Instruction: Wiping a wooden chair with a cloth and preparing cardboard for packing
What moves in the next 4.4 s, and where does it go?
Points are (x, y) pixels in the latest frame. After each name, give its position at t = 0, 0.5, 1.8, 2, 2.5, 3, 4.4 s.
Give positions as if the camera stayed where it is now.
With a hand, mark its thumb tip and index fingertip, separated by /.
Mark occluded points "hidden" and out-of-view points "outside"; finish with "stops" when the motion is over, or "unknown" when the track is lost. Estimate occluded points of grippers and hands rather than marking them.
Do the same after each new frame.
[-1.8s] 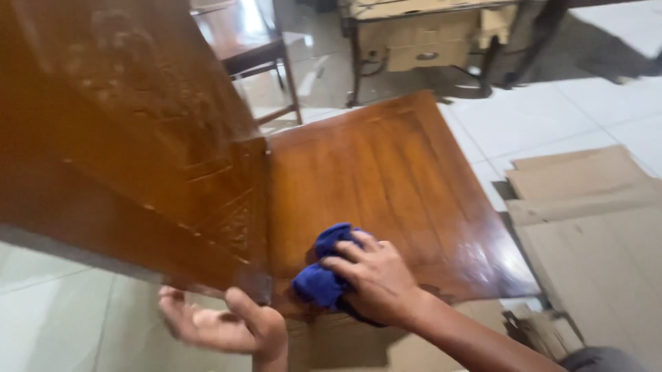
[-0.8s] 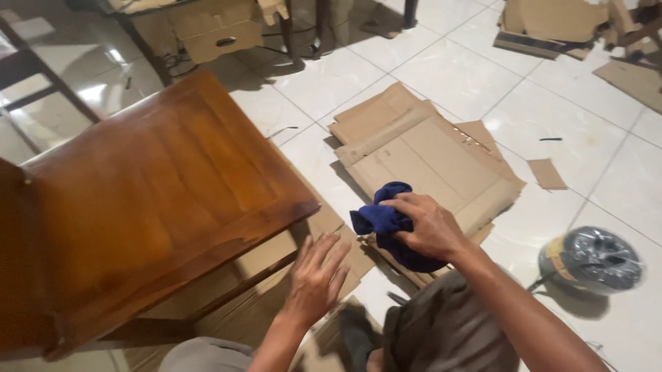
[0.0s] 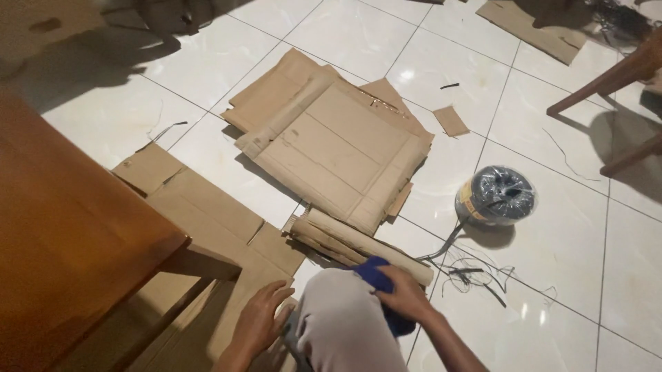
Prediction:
blue cloth: (383, 289) (367, 319) (378, 310) hidden hidden hidden hidden
folded cardboard strip: (367, 246) (367, 246) (299, 202) (294, 202) (299, 210) (307, 206) (290, 202)
bundle of cardboard strips: (352, 253) (352, 253) (283, 210) (275, 212) (275, 229) (283, 250) (283, 250)
left hand: (290, 308)/(290, 292) (270, 339)/(275, 326) (268, 331)/(267, 323) (255, 338)/(258, 330) (257, 323)/(261, 315) (262, 318)/(265, 310) (271, 275)/(272, 263)
right hand: (371, 292)/(374, 270) (372, 343)/(355, 317) (315, 236)/(312, 211) (308, 238)/(310, 226) (329, 239)/(326, 232) (337, 239)/(346, 226) (324, 214)/(328, 218)

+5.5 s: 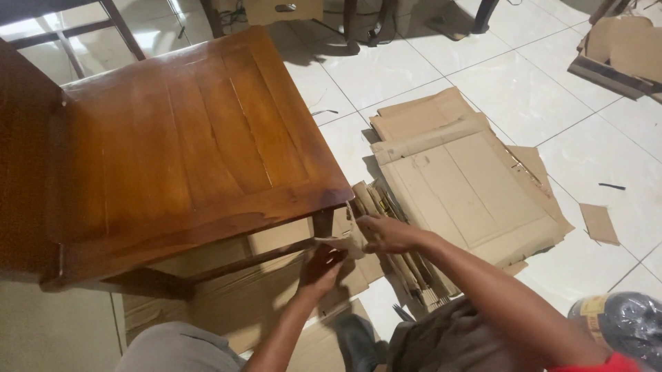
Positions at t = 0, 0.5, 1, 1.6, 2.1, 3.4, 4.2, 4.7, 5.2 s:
wooden chair: (181, 155) (181, 155) (181, 155) (181, 155) (181, 155) (181, 155) (181, 155) (188, 165) (184, 169)
folded cardboard strip: (348, 240) (345, 233) (331, 233) (319, 232) (317, 233) (318, 231) (313, 249) (318, 250) (304, 274)
left hand: (335, 261)/(344, 255) (342, 256)/(341, 242) (332, 251)/(328, 242) (319, 247)/(312, 245) (330, 237)/(303, 222) (317, 250)/(307, 226) (230, 291)/(226, 297) (173, 272)/(106, 288) (149, 253)/(69, 282)
right hand: (364, 251)/(358, 227) (338, 259)/(339, 239) (338, 248)/(328, 218) (327, 238)/(321, 212) (325, 235)/(321, 218) (312, 230)/(324, 220) (308, 240)/(318, 236) (321, 248)/(324, 239) (286, 270)/(296, 258)

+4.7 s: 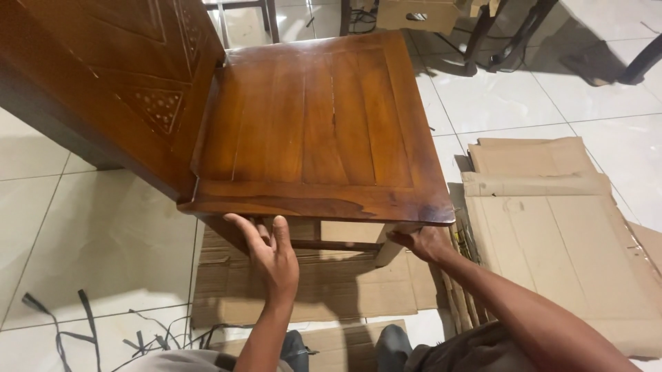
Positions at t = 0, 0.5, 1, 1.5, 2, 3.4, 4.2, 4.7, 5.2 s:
wooden chair: (300, 134) (297, 136) (285, 138) (293, 137) stops
folded cardboard strip: (389, 246) (371, 260) (357, 266) (360, 259) (361, 252) stops
black plastic string: hidden hidden hidden hidden hidden (253, 347) (263, 338) (201, 348) outside
left hand: (279, 217)/(225, 212) (261, 196)/(200, 199) (263, 225)/(234, 229) (353, 277)/(339, 247) (328, 287)/(322, 283) (253, 368)/(253, 357) (225, 337)/(231, 335) outside outside
right hand: (391, 246)/(395, 238) (357, 253)/(367, 246) (347, 259)/(357, 248) (359, 266)/(370, 239) (363, 291)/(382, 270) (288, 370)/(280, 358) (268, 329)/(276, 323) (272, 314)/(278, 315) (231, 359)/(242, 324)

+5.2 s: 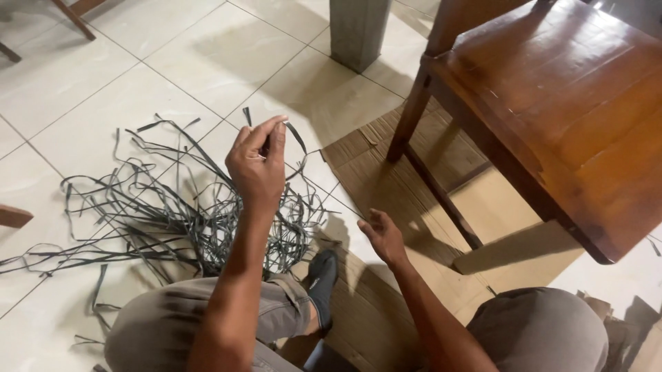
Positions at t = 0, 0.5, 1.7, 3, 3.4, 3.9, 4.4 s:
folded cardboard strip: (509, 249) (509, 249) (509, 249) (509, 249) (523, 256) (514, 254) (514, 262)
black plastic string: hidden hidden (283, 218) (500, 266) (587, 284) (539, 262) (532, 264)
left hand: (279, 127)/(282, 119) (210, 123)/(209, 119) (294, 245)/(295, 231) (495, 247)/(491, 238) (547, 275)/(539, 236) (499, 256)/(507, 233) (492, 224)/(500, 218)
right hand: (356, 223)/(370, 213) (338, 230)/(344, 226) (355, 251)/(361, 246) (512, 294)/(502, 295) (583, 300)/(573, 304) (535, 258)/(547, 257) (539, 255)/(549, 253)

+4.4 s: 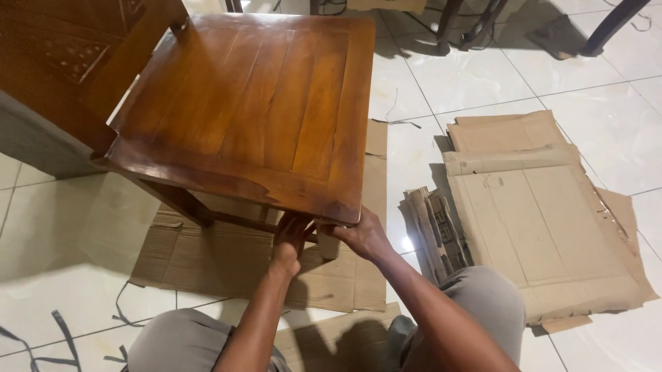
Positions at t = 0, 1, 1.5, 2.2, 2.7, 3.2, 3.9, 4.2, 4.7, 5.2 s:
black plastic string: (338, 229) (330, 244) (332, 236) (332, 243) (331, 240) (325, 240) (334, 237) stops
left hand: (296, 217)/(299, 205) (326, 268)/(324, 252) (335, 237)/(337, 236) (339, 247)/(340, 249) (339, 251)/(342, 247) (331, 256)/(330, 258) (331, 248)/(325, 260) (333, 244)/(335, 250) (313, 246)/(327, 235) (329, 242)/(331, 239)
right hand: (326, 232)/(335, 218) (336, 233)/(340, 230) (343, 244)/(338, 224) (343, 269)/(336, 250) (338, 242)/(337, 239) (329, 241)/(329, 244) (342, 246)/(338, 235) (339, 243)/(333, 234) (337, 239)/(337, 238) (340, 246)/(336, 235)

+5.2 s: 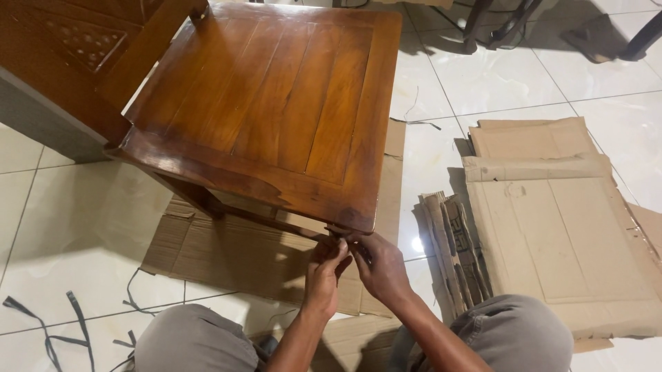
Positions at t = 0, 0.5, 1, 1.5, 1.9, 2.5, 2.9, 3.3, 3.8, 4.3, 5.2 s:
black plastic string: (346, 239) (347, 242) (353, 234) (352, 233) (353, 236) (350, 235) (350, 234) (348, 233) (355, 233) (356, 239) (341, 253)
left hand: (344, 247)/(346, 244) (348, 253)/(344, 250) (341, 244)/(333, 264) (345, 244)/(350, 246) (338, 248)/(349, 245) (334, 248)/(344, 247) (339, 250)/(351, 250) (347, 258)/(356, 250) (338, 245)/(350, 239) (349, 249)/(361, 246) (352, 263)/(355, 256)
right hand: (355, 252)/(352, 240) (357, 253)/(357, 246) (371, 236)/(370, 235) (368, 242)/(372, 247) (369, 236)/(361, 245) (369, 229)/(359, 237) (372, 236)/(359, 227) (366, 228)/(357, 239) (376, 237)/(364, 234) (359, 245)/(359, 248) (352, 238)/(353, 243)

